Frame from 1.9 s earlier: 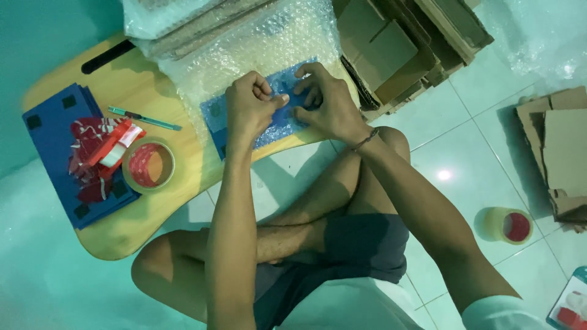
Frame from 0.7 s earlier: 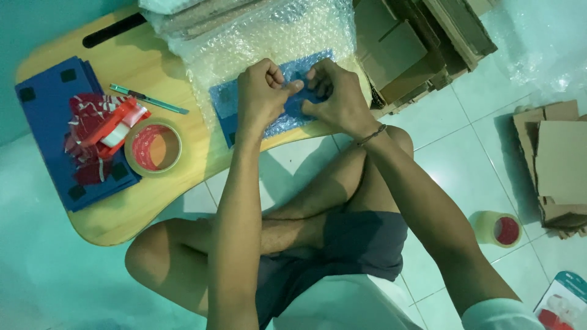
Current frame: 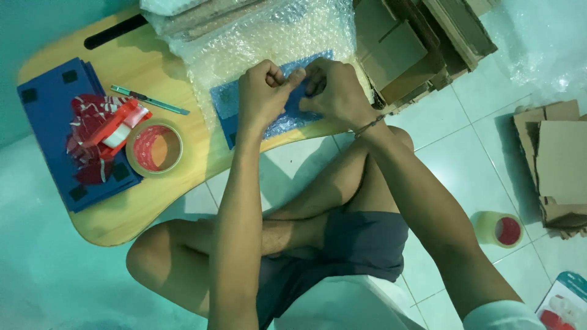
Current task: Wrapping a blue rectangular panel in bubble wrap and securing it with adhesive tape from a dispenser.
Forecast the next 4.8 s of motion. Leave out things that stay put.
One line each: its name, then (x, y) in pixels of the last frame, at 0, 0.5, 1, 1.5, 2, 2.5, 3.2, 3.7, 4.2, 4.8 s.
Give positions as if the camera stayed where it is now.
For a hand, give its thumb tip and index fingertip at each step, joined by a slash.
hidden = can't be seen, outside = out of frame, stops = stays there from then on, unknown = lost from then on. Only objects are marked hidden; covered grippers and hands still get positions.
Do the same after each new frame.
clear bubble wrap sheet: (272, 58) (273, 57) (271, 58) (270, 58) (274, 60) (274, 59) (275, 58) (272, 60) (272, 63) (266, 69)
red tape dispenser: (118, 127) (118, 127) (118, 127) (118, 127) (119, 124) (128, 113) (140, 95) (133, 91) (105, 121) (256, 197)
left hand: (305, 72)/(281, 89) (303, 72)/(284, 88) (301, 71)/(291, 79) (299, 184)/(287, 176) (124, 151)/(102, 112) (131, 147)/(113, 114) (142, 125)/(124, 103) (139, 118)/(130, 91) (133, 158)/(90, 128) (247, 225)/(244, 187)
right hand: (303, 108)/(305, 81) (306, 106)/(304, 77) (305, 100)/(305, 81) (296, 93)/(301, 74) (293, 96)/(301, 78) (295, 84)/(299, 79) (290, 82)/(300, 81) (290, 90)/(299, 81) (294, 85)/(299, 78) (270, 193)/(264, 173)

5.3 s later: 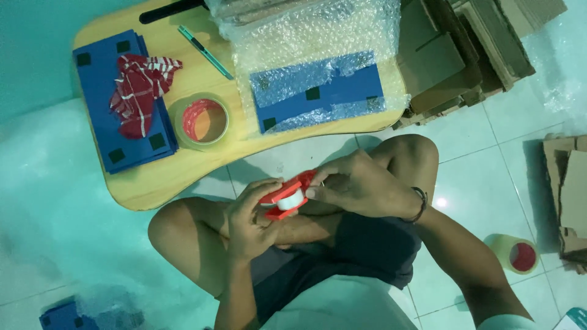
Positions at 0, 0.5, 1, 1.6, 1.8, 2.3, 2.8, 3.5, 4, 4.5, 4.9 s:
red tape dispenser: (290, 195) (300, 200) (298, 203) (301, 201) (303, 199) (305, 201) (281, 211) (116, 137) (126, 133) stops
small piece of clear tape: hidden (334, 192) (334, 195) (335, 194) (335, 192) (336, 199) (330, 192) (329, 187) (316, 191) (298, 177) (301, 155)
left hand: (293, 212)/(280, 184) (299, 220)/(288, 189) (294, 223)/(280, 190) (300, 222)/(285, 190) (302, 221)/(288, 189) (300, 222)/(289, 191) (271, 238)/(264, 204) (126, 138)/(86, 140) (183, 183)/(145, 187) (302, 169)/(294, 176) (304, 147)/(303, 159)
right hand: (316, 195)/(316, 186) (340, 192)/(336, 192) (341, 194)/(338, 194) (333, 191)/(341, 197) (335, 191)/(344, 197) (339, 198)/(343, 203) (352, 182)/(354, 192) (331, 202)/(328, 191) (318, 203)/(315, 195) (299, 193)/(294, 178) (310, 177)/(307, 158)

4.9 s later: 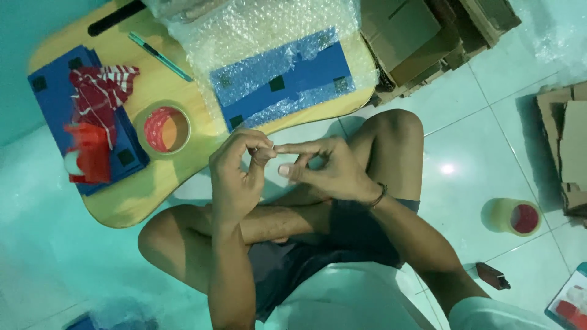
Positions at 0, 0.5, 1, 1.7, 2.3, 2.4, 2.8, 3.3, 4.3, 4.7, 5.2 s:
small piece of clear tape: (272, 149) (261, 112) (265, 109) (261, 103) (262, 95) (258, 88) (265, 91) (263, 93) hidden hidden hidden
left hand: (270, 142)/(273, 154) (263, 120)/(256, 117) (261, 111)/(255, 107) (261, 105)/(242, 96) (260, 96)/(241, 90) (258, 93)/(243, 90) (260, 86)/(246, 91) (261, 90)/(247, 97) (284, 130)/(274, 113) (280, 133)/(276, 112) (283, 135)/(280, 116)
right hand: (287, 170)/(282, 151) (278, 108)/(279, 82) (276, 104)/(281, 85) (276, 106)/(281, 86) (280, 107)/(282, 85) (278, 105)/(282, 88) (276, 101)/(281, 86) (275, 103)/(280, 87) (278, 108)/(282, 90) (316, 66)/(306, 70) (329, 97)/(333, 79)

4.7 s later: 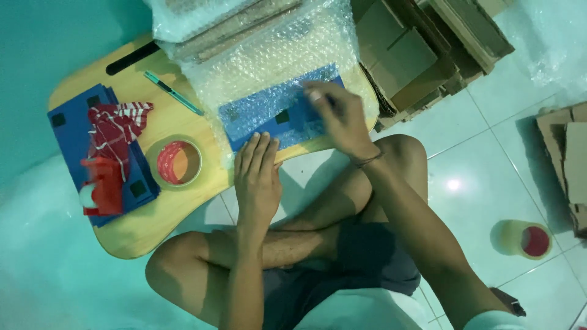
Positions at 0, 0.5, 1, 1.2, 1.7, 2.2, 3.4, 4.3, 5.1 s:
blue rectangular panel: (284, 110) (285, 113) (284, 110) (285, 112) (284, 113) (284, 117) (299, 171) (302, 181) (299, 160)
clear bubble wrap sheet: (276, 77) (277, 79) (276, 76) (277, 78) (276, 79) (277, 83) (296, 145) (298, 142) (285, 94)
left hand: (282, 159)/(277, 139) (284, 161)/(281, 143) (284, 160)/(277, 140) (284, 160)/(278, 140) (283, 161)/(279, 141) (285, 163)/(279, 145) (278, 206)/(279, 187) (275, 209)/(278, 193) (265, 178)/(273, 152)
right hand: (313, 96)/(305, 99) (328, 125)/(331, 107) (294, 158)/(311, 118) (294, 157)/(313, 108) (291, 164)/(303, 116) (318, 162)/(324, 117) (331, 154)/(328, 135) (336, 62)/(330, 53) (330, 7)/outside

